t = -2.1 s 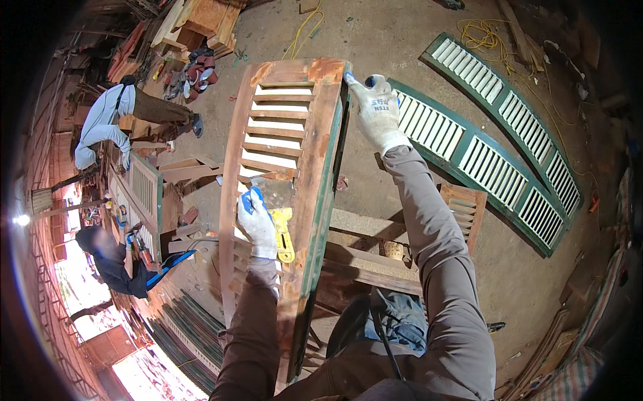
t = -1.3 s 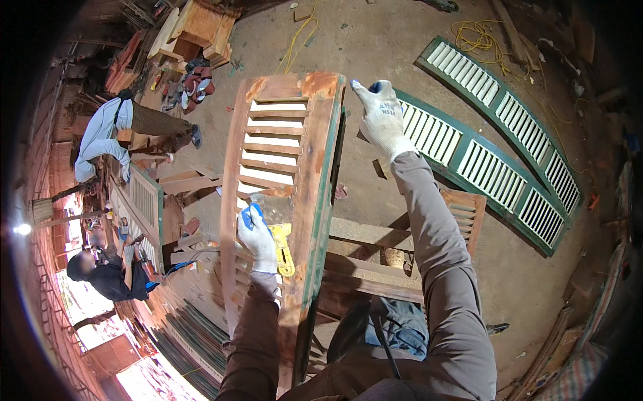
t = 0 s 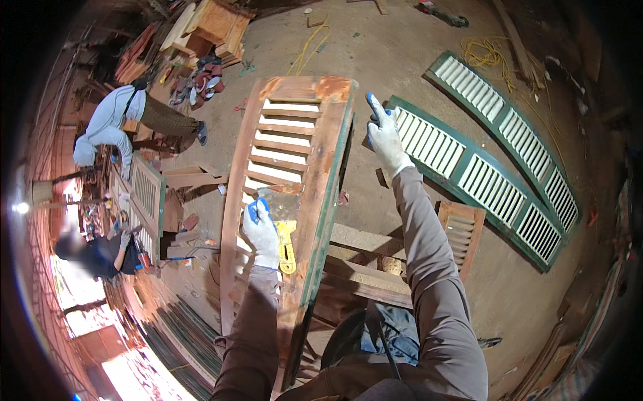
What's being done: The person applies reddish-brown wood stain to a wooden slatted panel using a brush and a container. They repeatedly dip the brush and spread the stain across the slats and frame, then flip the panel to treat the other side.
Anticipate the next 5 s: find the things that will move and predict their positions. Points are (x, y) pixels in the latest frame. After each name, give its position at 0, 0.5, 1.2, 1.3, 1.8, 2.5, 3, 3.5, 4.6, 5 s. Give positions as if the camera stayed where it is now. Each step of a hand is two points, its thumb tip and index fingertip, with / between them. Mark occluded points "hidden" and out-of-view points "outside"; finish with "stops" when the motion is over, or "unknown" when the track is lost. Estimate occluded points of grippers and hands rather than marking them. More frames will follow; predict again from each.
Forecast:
putty knife with yellow handle: (284, 227) (290, 237) outside outside outside outside outside outside outside outside
left hand: (259, 201)/(263, 203) (256, 224)/(268, 220) outside/(296, 398) outside outside outside outside outside outside outside
right hand: (373, 125)/(367, 99) (399, 217)/(397, 196) (275, 389)/(262, 378) (276, 399)/(265, 391) outside outside (276, 386)/(275, 387) (278, 387)/(276, 387) (288, 386)/(281, 384) (289, 388)/(278, 385)

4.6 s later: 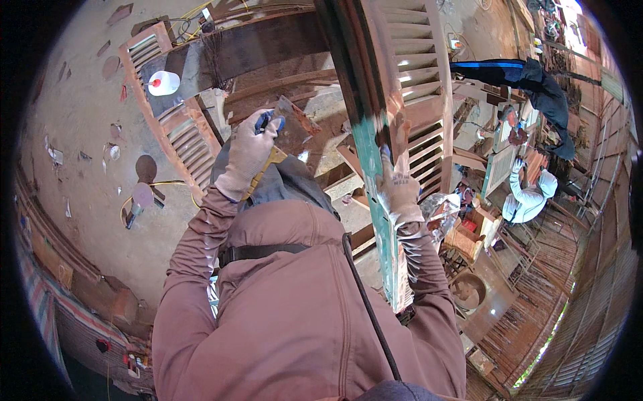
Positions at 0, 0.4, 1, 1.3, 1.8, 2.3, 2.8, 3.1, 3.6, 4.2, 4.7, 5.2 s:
putty knife with yellow handle: (281, 147) (287, 151) (350, 162) (393, 185) (428, 211) (412, 205) (419, 216) (415, 213) (415, 208) (242, 40) stops
round container of reddish-brown paste: (440, 214) (440, 214) (440, 214) (440, 214) (440, 214) (425, 212) (432, 216) (432, 214) (436, 220) (436, 221) (436, 221) hidden
left hand: (280, 120)/(277, 118) (286, 120)/(280, 114) (365, 142)/(366, 132) (404, 183)/(413, 192) (443, 203)/(441, 196) (428, 208)/(420, 187) (417, 234)/(423, 190) (416, 229)/(416, 197) (421, 219)/(417, 200) (250, 26)/(229, 29) (260, 34)/(236, 31) (260, 34)/(238, 29)
right hand: (380, 173)/(384, 150) (376, 163)/(386, 140) (387, 195)/(406, 177) (408, 229)/(428, 215) (424, 257)/(435, 246) (445, 228)/(443, 213) (435, 237)/(432, 226) (430, 240)/(425, 228) (437, 240)/(439, 229) (391, 6)/outside outside outside

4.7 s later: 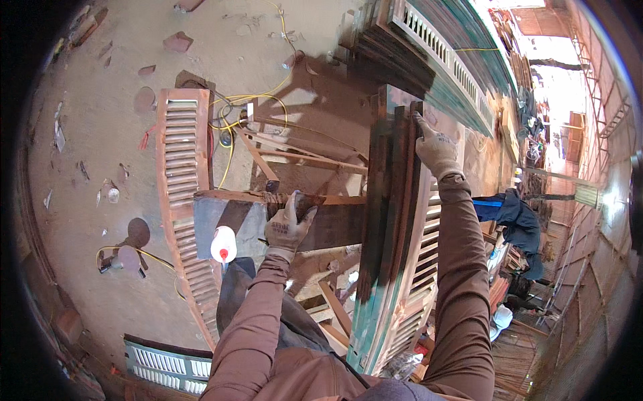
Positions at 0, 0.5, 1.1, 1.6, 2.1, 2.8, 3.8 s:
right hand: (424, 138)/(419, 116) (425, 139)/(417, 119) (421, 153)/(421, 132) (411, 150)/(412, 127) (416, 142)/(414, 120) (416, 141)/(419, 124) (414, 165)/(416, 154)

